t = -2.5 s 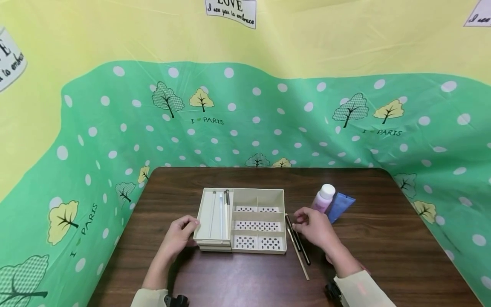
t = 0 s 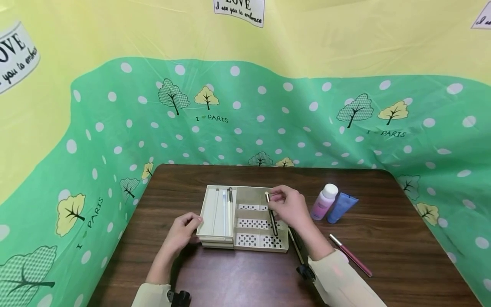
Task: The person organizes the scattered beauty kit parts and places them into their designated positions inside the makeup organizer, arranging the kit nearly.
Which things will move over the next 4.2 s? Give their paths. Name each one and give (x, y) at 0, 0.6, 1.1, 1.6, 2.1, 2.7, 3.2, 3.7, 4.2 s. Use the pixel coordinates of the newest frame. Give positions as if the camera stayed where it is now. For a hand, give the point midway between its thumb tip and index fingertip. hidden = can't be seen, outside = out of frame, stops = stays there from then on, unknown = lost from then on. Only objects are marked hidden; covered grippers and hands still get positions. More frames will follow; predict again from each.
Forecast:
slim black eyeliner pen: (272, 215) (238, 209) (222, 213) (219, 216) stops
right hand: (277, 199) (245, 194) (230, 198) (225, 202) (226, 205) (236, 205) (278, 199) (303, 209) (305, 223)

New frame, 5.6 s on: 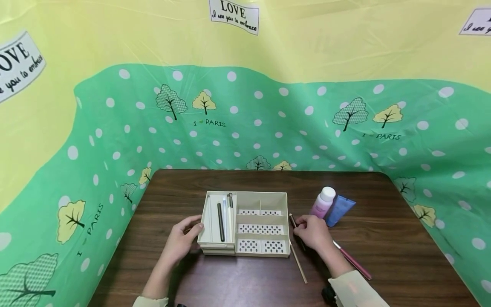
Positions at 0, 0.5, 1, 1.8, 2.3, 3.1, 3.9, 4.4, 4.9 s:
black makeup pencil with pale tip: (298, 233) (300, 225) (290, 218) (244, 212) (221, 211) (217, 220) stops
right hand: (306, 229) (309, 221) (298, 212) (251, 205) (227, 204) (222, 210) (232, 212) (261, 213) (288, 211)

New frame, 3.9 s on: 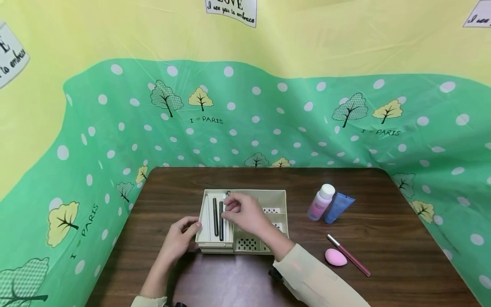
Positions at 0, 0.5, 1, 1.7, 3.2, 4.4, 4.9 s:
gold makeup brush: (295, 256) (295, 256) (295, 256) (295, 256) (298, 240) (250, 212) (227, 207)
right hand: (230, 211) (260, 212) (288, 209) (299, 230) (305, 223) (257, 197) (234, 190)

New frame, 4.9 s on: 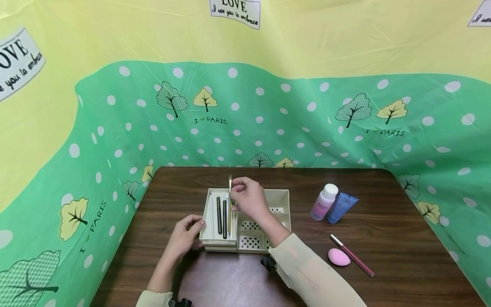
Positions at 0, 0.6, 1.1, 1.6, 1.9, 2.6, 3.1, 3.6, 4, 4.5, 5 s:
gold makeup brush: (230, 206) (219, 214) (218, 222) (219, 217) stops
red lip pencil with silver cap: (352, 255) (352, 255) (352, 255) (352, 255) (352, 255) (352, 255) (352, 255) (350, 252) (349, 249) (348, 247) (346, 244)
right hand: (238, 189) (226, 198) (225, 204) (223, 205) (233, 205) (272, 215) (304, 219) (329, 227) (342, 233) (348, 243) (346, 239)

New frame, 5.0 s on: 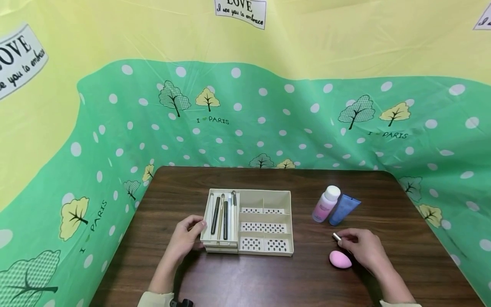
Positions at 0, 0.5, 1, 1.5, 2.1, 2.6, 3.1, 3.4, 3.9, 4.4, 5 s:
red lip pencil with silver cap: (348, 246) (338, 239) (320, 230) (293, 225) (268, 218) (267, 225) (267, 228) (267, 229) (265, 232) stops
right hand: (347, 241) (336, 233) (317, 224) (289, 220) (263, 215) (260, 224) (261, 229) (262, 229) (268, 227) (285, 226) (312, 236)

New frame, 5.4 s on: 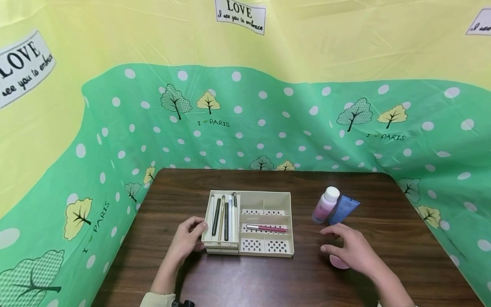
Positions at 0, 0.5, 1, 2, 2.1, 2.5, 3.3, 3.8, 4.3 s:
pink makeup sponge: (338, 261) (338, 258) (336, 258) (305, 243) (301, 242) (280, 242) (255, 242) (249, 243) (250, 243)
right hand: (330, 242) (337, 252) (336, 257) (305, 243) (300, 242) (281, 243) (255, 244) (256, 244) (263, 240)

